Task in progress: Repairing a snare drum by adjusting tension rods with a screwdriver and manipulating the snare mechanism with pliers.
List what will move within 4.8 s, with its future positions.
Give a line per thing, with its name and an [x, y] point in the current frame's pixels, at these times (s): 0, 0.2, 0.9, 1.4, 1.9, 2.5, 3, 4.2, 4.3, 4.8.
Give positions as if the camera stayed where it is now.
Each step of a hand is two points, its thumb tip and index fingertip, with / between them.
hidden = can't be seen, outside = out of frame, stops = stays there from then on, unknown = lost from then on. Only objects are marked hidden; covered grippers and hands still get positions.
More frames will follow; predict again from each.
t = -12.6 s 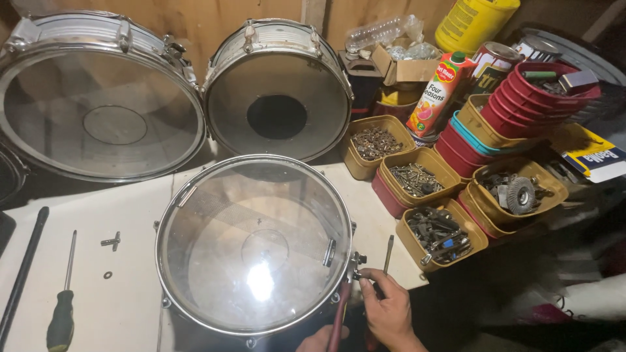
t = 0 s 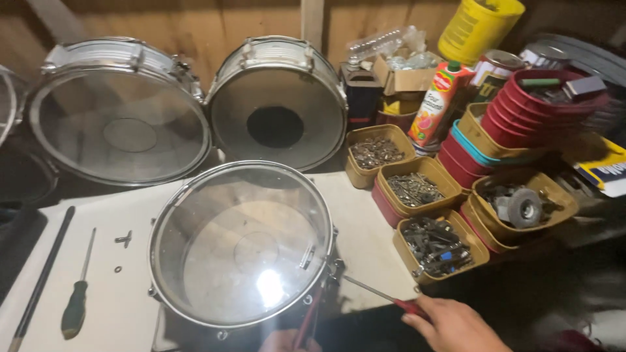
snare drum with clear head and metal shell: [242, 248] [242, 248] [242, 248] [242, 248] [242, 248] [244, 251] [259, 258] [265, 232] [265, 230] [279, 217]
red-handled screwdriver: [393, 299] [419, 299] [166, 349] [94, 314] [30, 284] [19, 317] stops
pliers with dark red handles: [312, 313] [285, 315] [152, 327] [41, 288] [55, 276] [49, 284] stops
right hand: [405, 321]/[411, 308] [428, 319]/[434, 316] [236, 346]/[242, 344] [329, 311]/[325, 297] [345, 258]/[348, 248] [330, 228]/[335, 239] [344, 294]/[346, 300] [295, 255]/[317, 231] [307, 245]/[322, 239] [321, 216]/[331, 205]

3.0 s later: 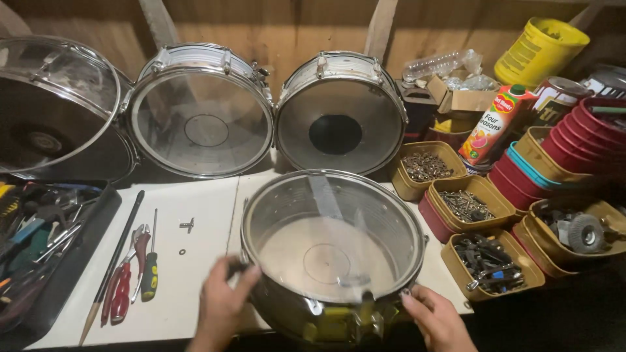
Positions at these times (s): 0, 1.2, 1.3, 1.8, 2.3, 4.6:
snare drum with clear head and metal shell: [333, 252] [354, 226] [358, 223] [375, 212] [346, 234] [332, 225]
red-handled screwdriver: [123, 281] [123, 281] [123, 281] [123, 281] [123, 281] [252, 256]
left hand: [257, 269]/[246, 260] [360, 97]/[338, 108] [355, 92]/[339, 100] [353, 218]/[342, 214] [300, 248]/[292, 253] [260, 329]/[234, 279]
right hand: [405, 298]/[405, 304] [386, 249]/[404, 230] [397, 241]/[405, 238] [409, 216]/[413, 208] [384, 231]/[403, 205] [363, 249]/[393, 211]

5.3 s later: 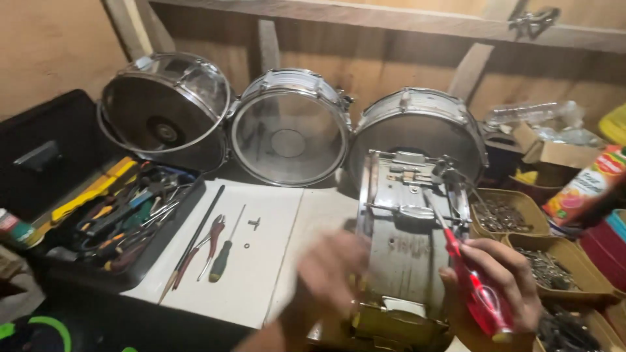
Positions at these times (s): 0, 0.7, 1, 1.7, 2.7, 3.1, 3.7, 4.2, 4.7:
snare drum with clear head and metal shell: [411, 249] [409, 234] [409, 236] [407, 238] [412, 243] [410, 245] [413, 246] stops
red-handled screwdriver: [463, 264] [490, 229] [494, 225] [476, 225] [491, 237] [493, 239] [493, 240] [499, 242] [500, 243]
left hand: [363, 259]/[361, 275] [246, 256]/[253, 258] [242, 259]/[250, 260] [241, 260]/[250, 260] [360, 155]/[364, 157] [371, 160]/[378, 158] [405, 168]/[425, 170] [418, 170]/[426, 182] [420, 161]/[424, 170]
right hand: [448, 270]/[467, 249] [464, 254]/[478, 240] [473, 244]/[485, 234] [454, 255]/[470, 243] [453, 266]/[473, 253] stops

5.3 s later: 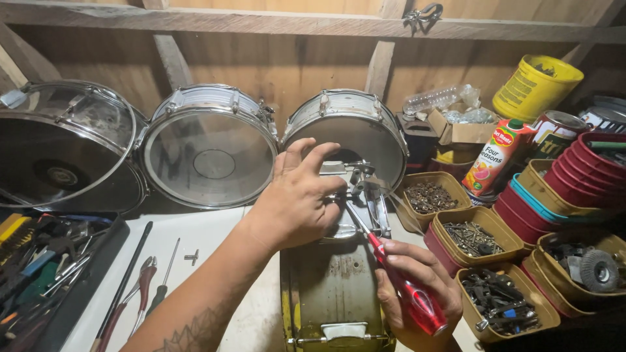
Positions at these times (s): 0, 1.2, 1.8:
left hand: [331, 207]/[339, 196] [325, 190]/[330, 181] [319, 187]/[331, 179]

